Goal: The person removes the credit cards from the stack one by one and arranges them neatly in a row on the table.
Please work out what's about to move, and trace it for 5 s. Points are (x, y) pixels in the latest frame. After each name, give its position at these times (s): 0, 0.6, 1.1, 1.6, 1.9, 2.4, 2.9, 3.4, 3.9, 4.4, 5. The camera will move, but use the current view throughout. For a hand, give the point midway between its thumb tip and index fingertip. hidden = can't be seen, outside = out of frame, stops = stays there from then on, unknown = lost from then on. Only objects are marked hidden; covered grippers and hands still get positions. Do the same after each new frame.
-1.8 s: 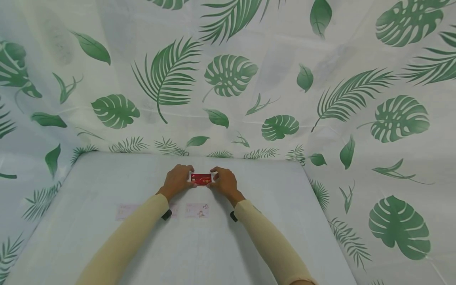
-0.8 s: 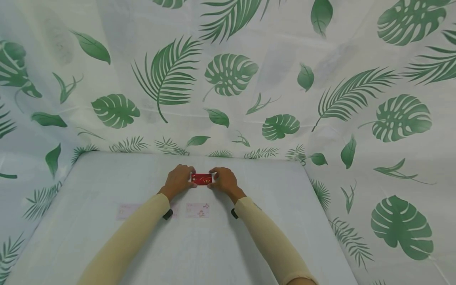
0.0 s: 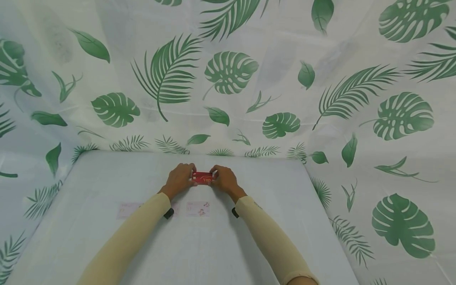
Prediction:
red VIP card: (203, 178) (204, 178) (204, 178) (205, 178) (206, 179) (207, 179) (207, 180) (207, 181) (208, 184) stops
left hand: (204, 178) (205, 178) (206, 178) (206, 178) (208, 179) (208, 179) (208, 180) (208, 181) (209, 184) stops
right hand: (218, 177) (218, 178) (218, 179) (219, 179) (220, 180) (220, 180) (220, 181) (221, 182) (222, 184) stops

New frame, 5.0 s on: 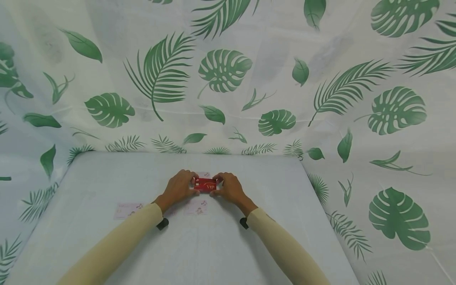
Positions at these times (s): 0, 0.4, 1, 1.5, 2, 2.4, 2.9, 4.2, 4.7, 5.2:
red VIP card: (205, 185) (206, 186) (205, 187) (205, 189) (206, 189) (206, 189) (205, 190) (210, 196) (212, 199) (213, 200)
left hand: (207, 185) (207, 186) (207, 187) (207, 188) (207, 188) (207, 189) (207, 190) (211, 197) (213, 199) (214, 201)
right hand: (220, 185) (220, 186) (220, 187) (219, 188) (220, 189) (220, 190) (219, 191) (224, 197) (226, 199) (228, 200)

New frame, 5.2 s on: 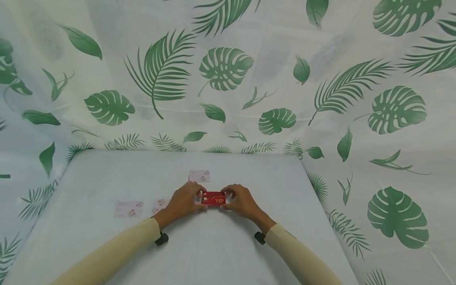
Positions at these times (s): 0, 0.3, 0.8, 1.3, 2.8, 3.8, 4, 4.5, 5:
red VIP card: (213, 199) (215, 200) (217, 201) (219, 203) stops
left hand: (214, 199) (216, 200) (218, 202) (220, 203) (221, 204) (218, 201) (216, 199) (210, 193) (203, 185)
right hand: (229, 199) (230, 199) (231, 201) (233, 202) (235, 204) (232, 197) (230, 195) (227, 190) (225, 185)

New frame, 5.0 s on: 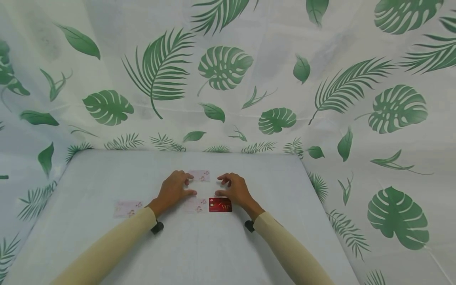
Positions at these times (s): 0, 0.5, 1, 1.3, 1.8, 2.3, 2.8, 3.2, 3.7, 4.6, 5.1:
pale pink floral card: (199, 176) (199, 176) (199, 176) (199, 176) (199, 176) (199, 176) (199, 177) (199, 177) (202, 176) (208, 181) (211, 182)
left hand: (203, 185) (200, 180) (199, 176) (198, 175) (199, 175) (200, 175) (199, 175) (200, 177) (203, 177) (209, 182) (211, 184)
right hand: (225, 185) (221, 181) (218, 177) (217, 176) (216, 175) (216, 175) (213, 176) (213, 176) (216, 176) (222, 181) (224, 183)

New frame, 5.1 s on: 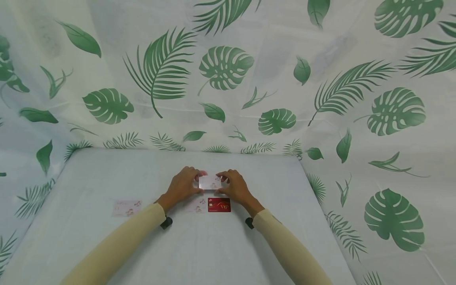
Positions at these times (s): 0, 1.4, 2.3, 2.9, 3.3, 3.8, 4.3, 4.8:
pale pink floral card: (210, 182) (220, 187) (227, 190) (232, 192) (234, 193) (236, 194) (237, 197) (240, 200)
left hand: (210, 183) (221, 187) (228, 190) (230, 191) (231, 193) (233, 195) (235, 198) (237, 200)
right hand: (224, 183) (234, 187) (242, 191) (246, 193) (248, 193) (251, 195) (253, 198) (255, 200)

